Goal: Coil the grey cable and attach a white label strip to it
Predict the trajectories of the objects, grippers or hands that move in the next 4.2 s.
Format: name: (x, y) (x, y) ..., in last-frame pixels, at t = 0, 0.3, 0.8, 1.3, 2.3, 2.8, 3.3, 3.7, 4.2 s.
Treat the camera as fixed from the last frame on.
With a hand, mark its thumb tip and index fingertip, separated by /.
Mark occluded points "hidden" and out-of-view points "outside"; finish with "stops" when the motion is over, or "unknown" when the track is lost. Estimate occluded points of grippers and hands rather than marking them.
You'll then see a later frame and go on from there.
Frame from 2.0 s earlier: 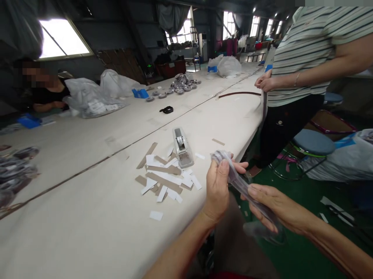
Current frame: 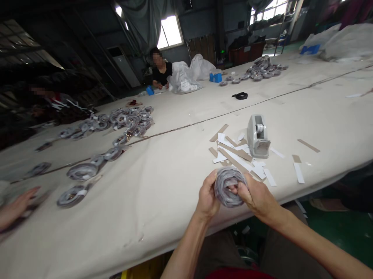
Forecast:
grey plastic-sleeved cable: (230, 187) (208, 176) (205, 183) (204, 184) (202, 186) (195, 179) (218, 183) (223, 184) (227, 191)
white label strip with brown back: hidden hidden hidden hidden (233, 153) (221, 185) (206, 175) (205, 175) (214, 176)
left hand: (216, 172)/(225, 182) (212, 167)/(214, 176) (208, 197)/(212, 185) (202, 198)/(208, 191) (206, 196)/(208, 191) (189, 184)/(191, 183) (212, 188)/(215, 183) (216, 188)/(216, 197) (223, 192)/(223, 198)
right hand: (239, 183)/(239, 187) (211, 175)/(215, 174) (216, 193)/(209, 187) (214, 192)/(214, 194) (238, 152)/(242, 155) (232, 194)/(241, 206) (217, 186)/(224, 197) (223, 194)/(231, 205) (238, 197)/(229, 198)

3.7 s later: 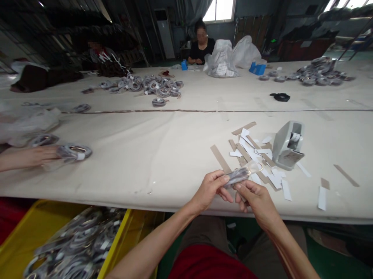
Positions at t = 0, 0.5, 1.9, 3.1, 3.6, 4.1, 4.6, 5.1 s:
grey plastic-sleeved cable: (238, 176) (241, 183) (236, 199) (225, 171) (231, 177) (237, 179) (236, 178) (244, 168)
white label strip with brown back: (221, 161) (231, 165) (245, 216) (219, 168) (225, 174) (232, 176) (231, 174) (237, 166)
left hand: (230, 177)/(226, 185) (236, 183)/(232, 188) (241, 201)/(243, 203) (221, 169)/(217, 173) (226, 173)/(222, 180) (233, 175)/(229, 182) (232, 173)/(229, 181) (239, 166)/(236, 173)
right hand: (236, 185)/(238, 197) (250, 193)/(241, 190) (252, 203)/(240, 200) outside/(368, 208) (370, 181)/(358, 186) (297, 144)/(293, 151) (301, 151)/(301, 159) (289, 167)/(292, 174)

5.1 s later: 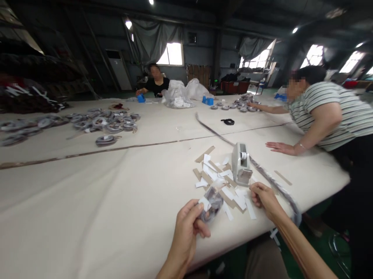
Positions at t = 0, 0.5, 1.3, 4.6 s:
grey plastic-sleeved cable: (212, 204) (221, 202) (222, 206) hidden
white label strip with brown back: (205, 204) (218, 206) (217, 212) hidden
grey plastic-sleeved cable: (259, 169) (259, 169) (259, 169) (288, 195)
left hand: (206, 204)/(205, 212) (219, 206)/(219, 210) (216, 210)/(217, 219) (277, 179)/(286, 185)
right hand: (249, 186)/(254, 191) (225, 211)/(230, 224) (222, 223)/(223, 225) unknown

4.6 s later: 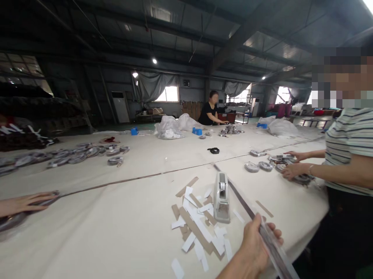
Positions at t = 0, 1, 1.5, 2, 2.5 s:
grey plastic-sleeved cable: (265, 232) (298, 275) outside (250, 267) (242, 263)
left hand: (256, 213)/(265, 220) outside (276, 278)/outside (262, 275)/outside (233, 240)/(233, 252)

